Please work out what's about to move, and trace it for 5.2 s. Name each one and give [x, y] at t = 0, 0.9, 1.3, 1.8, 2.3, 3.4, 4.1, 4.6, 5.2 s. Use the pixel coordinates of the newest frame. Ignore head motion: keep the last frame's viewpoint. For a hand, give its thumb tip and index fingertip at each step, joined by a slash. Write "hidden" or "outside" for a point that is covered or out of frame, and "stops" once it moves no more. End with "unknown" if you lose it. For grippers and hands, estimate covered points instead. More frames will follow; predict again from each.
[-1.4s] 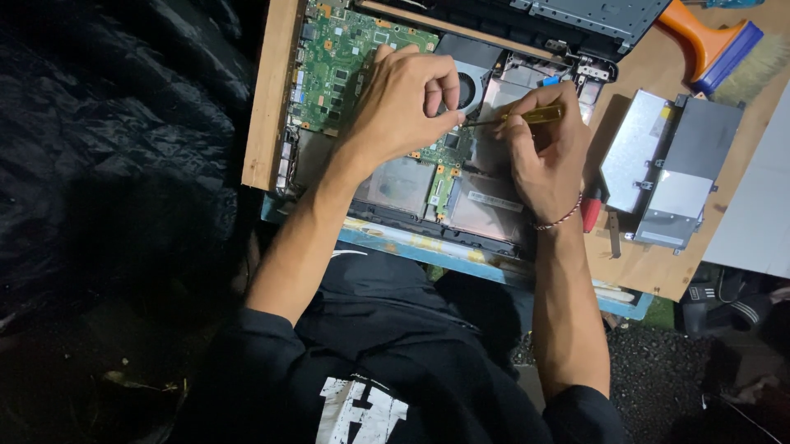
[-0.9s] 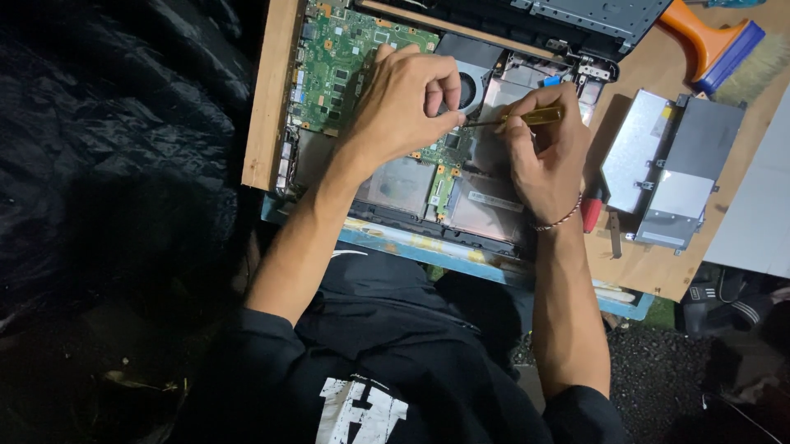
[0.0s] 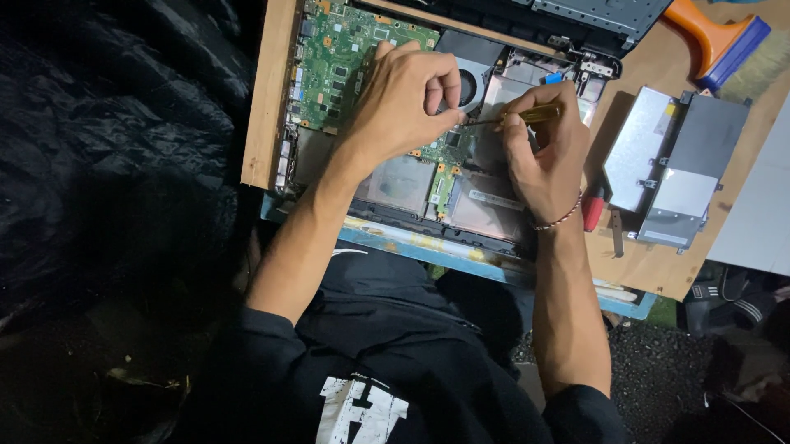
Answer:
left hand: [465, 115]/[447, 108] [462, 111]/[449, 106] [463, 114]/[448, 107] [462, 113]/[449, 104] [457, 100]/[452, 93] [455, 119]/[452, 126] [440, 119]/[444, 117] [451, 122]/[448, 122] [440, 119]/[449, 117]

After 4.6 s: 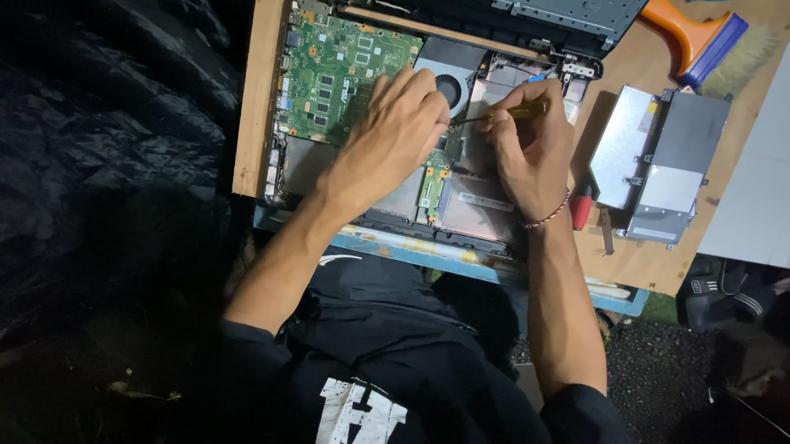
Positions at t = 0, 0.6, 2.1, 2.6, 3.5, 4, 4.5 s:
left hand: [436, 125]/[433, 125] [426, 123]/[435, 121] [423, 116]/[432, 122] [426, 113]/[439, 112] [434, 115]/[425, 115] stops

